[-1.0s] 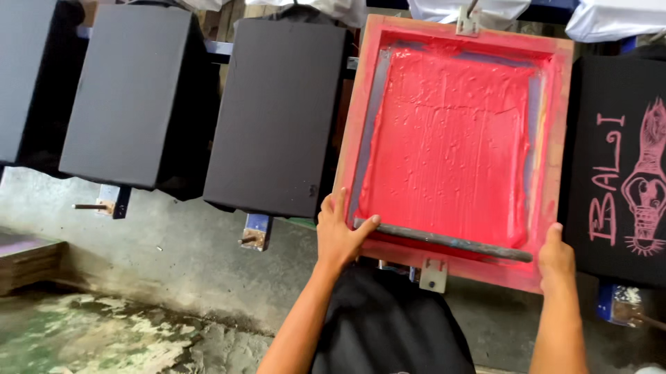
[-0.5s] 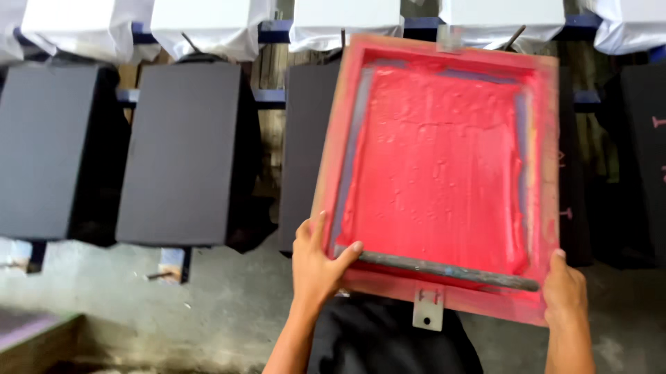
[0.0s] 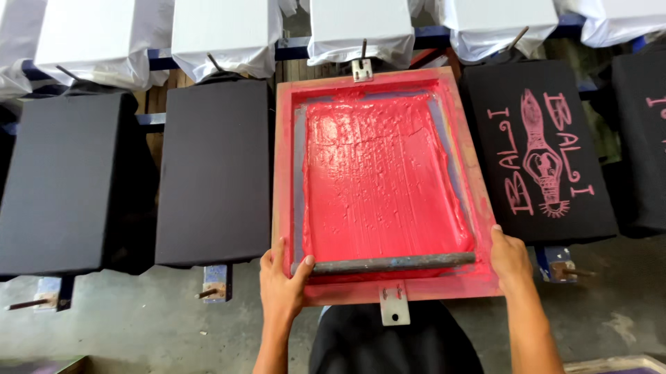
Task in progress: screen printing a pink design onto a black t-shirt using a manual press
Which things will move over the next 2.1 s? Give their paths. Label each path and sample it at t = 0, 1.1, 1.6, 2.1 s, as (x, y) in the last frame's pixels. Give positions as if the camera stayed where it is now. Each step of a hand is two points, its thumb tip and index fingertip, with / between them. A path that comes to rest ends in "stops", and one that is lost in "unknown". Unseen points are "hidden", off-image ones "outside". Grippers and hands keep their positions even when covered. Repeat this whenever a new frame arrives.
wooden printing screen with pink ink and squeegee: (381, 185) (381, 183) (395, 175) (391, 162)
left hand: (307, 259)/(283, 240) (314, 263)/(293, 243) (319, 257)/(292, 237) (335, 245)/(306, 229)
right hand: (494, 223)/(488, 251) (487, 227)/(495, 249) (503, 223)/(499, 245) (493, 214)/(484, 223)

